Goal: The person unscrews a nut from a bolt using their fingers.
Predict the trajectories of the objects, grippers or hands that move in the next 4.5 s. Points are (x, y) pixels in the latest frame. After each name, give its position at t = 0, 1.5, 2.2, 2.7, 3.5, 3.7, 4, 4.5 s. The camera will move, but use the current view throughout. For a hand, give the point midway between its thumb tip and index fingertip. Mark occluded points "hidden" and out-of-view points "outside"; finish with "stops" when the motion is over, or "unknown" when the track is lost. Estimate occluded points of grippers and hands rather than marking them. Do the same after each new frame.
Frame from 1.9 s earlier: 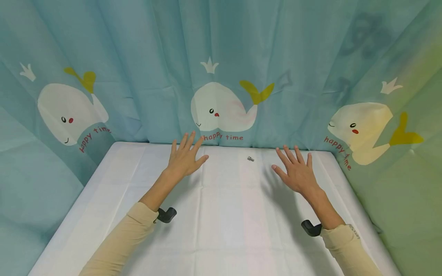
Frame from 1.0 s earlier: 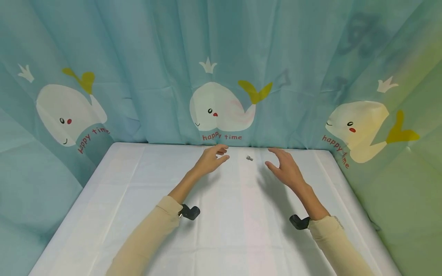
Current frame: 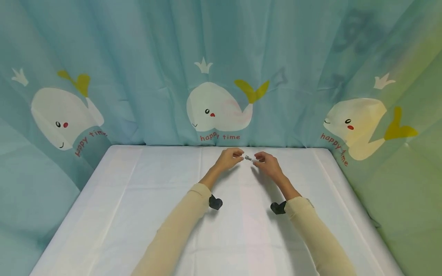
small silver bolt: (248, 158) (248, 158) (248, 157) (249, 155) (243, 155) (241, 156) (241, 158) (239, 163)
small silver nut: (249, 159) (250, 158) (249, 157) (250, 155) (244, 155) (242, 156) (242, 158) (240, 163)
left hand: (243, 155) (247, 157) (248, 156) (248, 155) (242, 156) (241, 157) (240, 158) (238, 165)
right hand: (254, 159) (250, 159) (251, 158) (251, 156) (245, 156) (244, 157) (243, 159) (242, 164)

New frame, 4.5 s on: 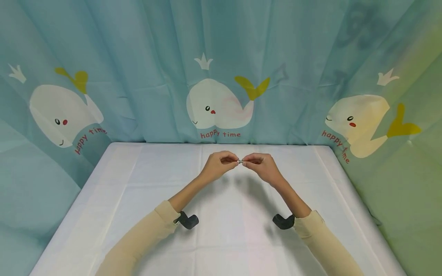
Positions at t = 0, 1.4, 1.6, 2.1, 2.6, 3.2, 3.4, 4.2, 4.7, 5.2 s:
right hand: (242, 162) (233, 164) stops

